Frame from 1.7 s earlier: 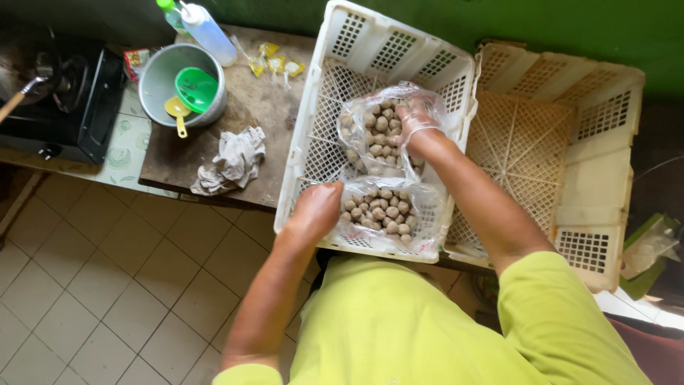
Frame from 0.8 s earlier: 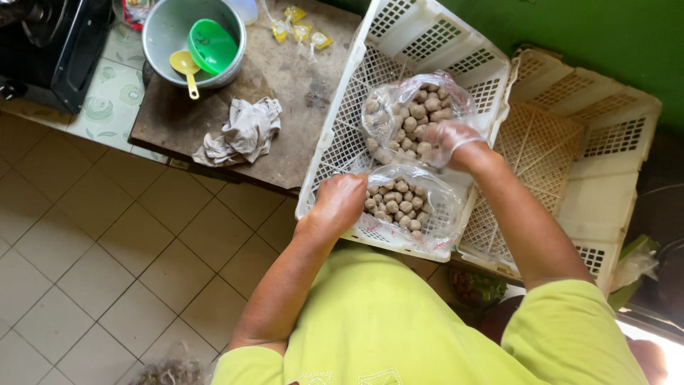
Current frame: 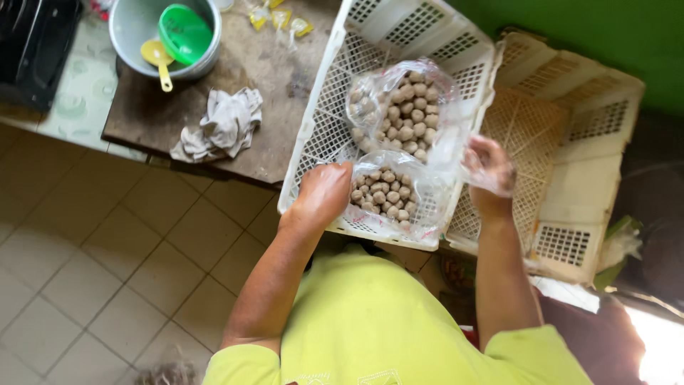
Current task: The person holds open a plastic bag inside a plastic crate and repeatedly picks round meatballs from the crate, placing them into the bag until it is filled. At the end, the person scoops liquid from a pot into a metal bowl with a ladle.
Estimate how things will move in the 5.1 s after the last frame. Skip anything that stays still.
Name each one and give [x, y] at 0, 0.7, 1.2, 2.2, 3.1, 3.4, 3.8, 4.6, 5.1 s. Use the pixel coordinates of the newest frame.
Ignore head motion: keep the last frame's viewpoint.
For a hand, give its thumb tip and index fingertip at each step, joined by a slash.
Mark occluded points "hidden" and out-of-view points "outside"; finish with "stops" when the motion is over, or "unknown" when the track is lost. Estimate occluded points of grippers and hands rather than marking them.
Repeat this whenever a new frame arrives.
left hand: [345, 183]/[342, 179] [370, 188]/[355, 176] [389, 136]/[376, 114] [357, 102]/[359, 101] [360, 99]/[361, 93] [360, 97]/[363, 90] [353, 106]/[357, 101] stops
right hand: [464, 156]/[469, 144] [481, 212]/[486, 209] [474, 216]/[476, 211] [450, 230]/[454, 221] [427, 146]/[428, 135] [390, 100]/[404, 70] [389, 130]/[374, 115] [399, 125]/[409, 104] [399, 154]/[397, 152]

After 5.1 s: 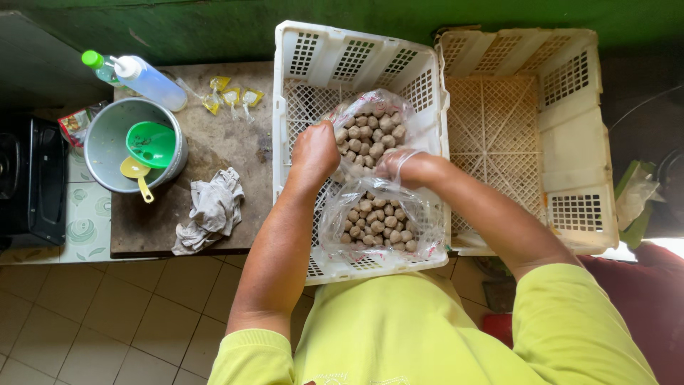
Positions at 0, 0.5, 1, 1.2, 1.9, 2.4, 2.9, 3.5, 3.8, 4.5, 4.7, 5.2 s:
large clear plastic bag of meatballs: [370, 133] [371, 134] [370, 133] [373, 134] [375, 134] [385, 136] [392, 142] [372, 139] stops
left hand: [324, 145]/[326, 138] [322, 145]/[325, 137] [320, 146]/[322, 139] [323, 148]/[326, 140] [324, 148]/[328, 140] [343, 141]/[333, 130] [363, 147]/[347, 133] [348, 231]/[328, 204] [341, 230]/[322, 220] [330, 239]/[328, 236] [332, 241]/[330, 236] [335, 242]/[332, 237]
right hand: [381, 175]/[379, 173] [353, 137]/[346, 118] [392, 161]/[379, 152] [402, 166]/[388, 158] [382, 160]/[369, 153] [493, 218]/[500, 215] [488, 211]/[496, 210] [485, 217]/[497, 204] [382, 237]/[375, 231] [393, 235]/[361, 227] [441, 226]/[433, 212] [446, 184]/[447, 178]

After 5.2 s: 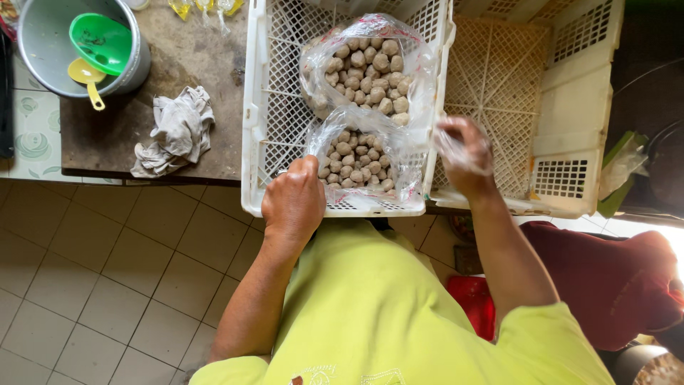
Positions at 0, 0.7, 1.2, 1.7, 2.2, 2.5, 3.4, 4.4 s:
small clear plastic bag of meatballs: [358, 159] [355, 160] [353, 162] [354, 163] [356, 160] [358, 162] [351, 161] [360, 145]
left hand: [311, 179]/[309, 174] [308, 176]/[304, 170] [305, 174]/[302, 171] [311, 174]/[306, 172] [317, 178]/[313, 168] [318, 179]/[314, 170] [323, 175]/[304, 150] [327, 172]/[315, 169]
right hand: [437, 131]/[439, 125] [345, 101]/[335, 93] [357, 59]/[334, 47] [389, 89]/[378, 77] [353, 175]/[351, 151] [335, 177]/[331, 160] [345, 179]/[348, 174] [343, 183]/[343, 173]

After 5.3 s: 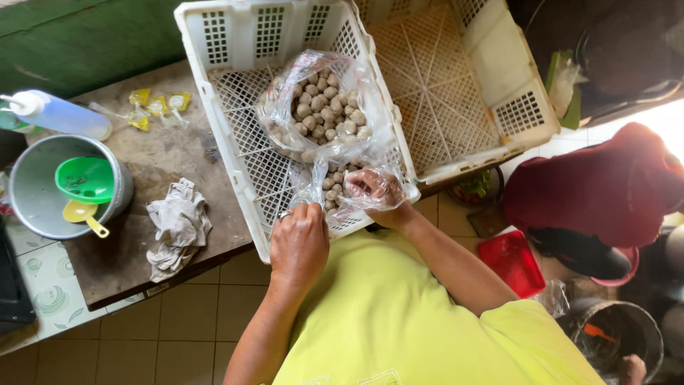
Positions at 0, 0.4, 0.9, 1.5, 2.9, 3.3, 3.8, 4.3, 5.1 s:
large clear plastic bag of meatballs: [321, 107] [321, 107] [321, 107] [306, 104] [299, 92] [308, 105] stops
small clear plastic bag of meatballs: [342, 187] [344, 186] [336, 181] [338, 179] [337, 184] [336, 185] [335, 186] [328, 187] [335, 184]
left hand: [321, 218]/[314, 221] [321, 216]/[312, 220] [308, 208]/[301, 214] [305, 204]/[298, 209] [307, 205]/[299, 210] [307, 205]/[299, 210] [305, 201]/[297, 208] [300, 206]/[293, 211] [314, 201]/[278, 183]
right hand: [350, 186]/[351, 181] [350, 186]/[352, 179] [351, 169]/[348, 165] [351, 130]/[338, 130] [296, 123]/[291, 128] [314, 110]/[301, 97] [337, 136]/[332, 134] [356, 191]/[343, 189] [353, 176]/[339, 171]

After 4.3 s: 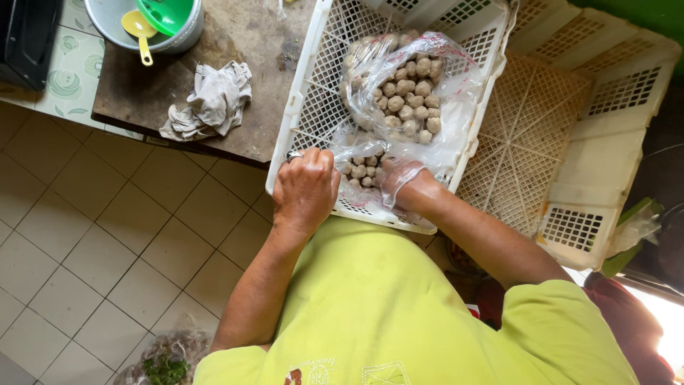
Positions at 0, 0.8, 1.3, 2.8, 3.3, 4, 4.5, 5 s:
small clear plastic bag of meatballs: [369, 171] [375, 172] [371, 168] [379, 159] [385, 175] [377, 172] stops
left hand: [333, 169]/[324, 169] [348, 173]/[329, 135] [335, 154]/[339, 145] [350, 165]/[350, 159] [355, 186]/[357, 177] [341, 160]/[340, 144] [345, 160]/[367, 116] [338, 162]/[361, 117]
right hand: [386, 190]/[377, 179] [395, 177]/[387, 163] [387, 173]/[385, 163] [363, 165]/[367, 152] [383, 186]/[393, 188] [378, 179]/[376, 146] [372, 172]/[366, 142] [378, 194]/[370, 154]

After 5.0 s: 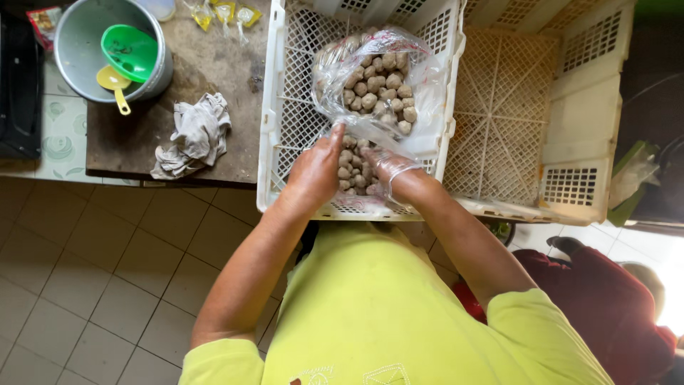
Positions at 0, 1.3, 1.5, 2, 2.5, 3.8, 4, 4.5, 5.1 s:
large clear plastic bag of meatballs: [374, 83] [374, 83] [374, 83] [374, 83] [376, 68] [382, 86] stops
small clear plastic bag of meatballs: [360, 168] [363, 178] [369, 179] [368, 174] [361, 169] stops
green plastic funnel: [130, 52] [130, 52] [130, 52] [130, 52] [130, 52] [140, 49] [138, 44] [124, 43] [386, 72]
left hand: [325, 168]/[337, 119] [343, 173]/[344, 172] [337, 168]/[337, 168] [332, 157]/[333, 156] [344, 96]/[326, 68] [118, 40]/[105, 51] [110, 39]/[110, 49] [92, 47]/[89, 52] [354, 50]/[348, 46]
right hand: [372, 190]/[356, 153] [375, 158]/[378, 161] [377, 152]/[370, 148] [357, 101]/[351, 96] [346, 102]/[335, 98] [431, 141]/[436, 129] [400, 148]/[403, 134] [406, 157]/[405, 146] [402, 175]/[404, 167]

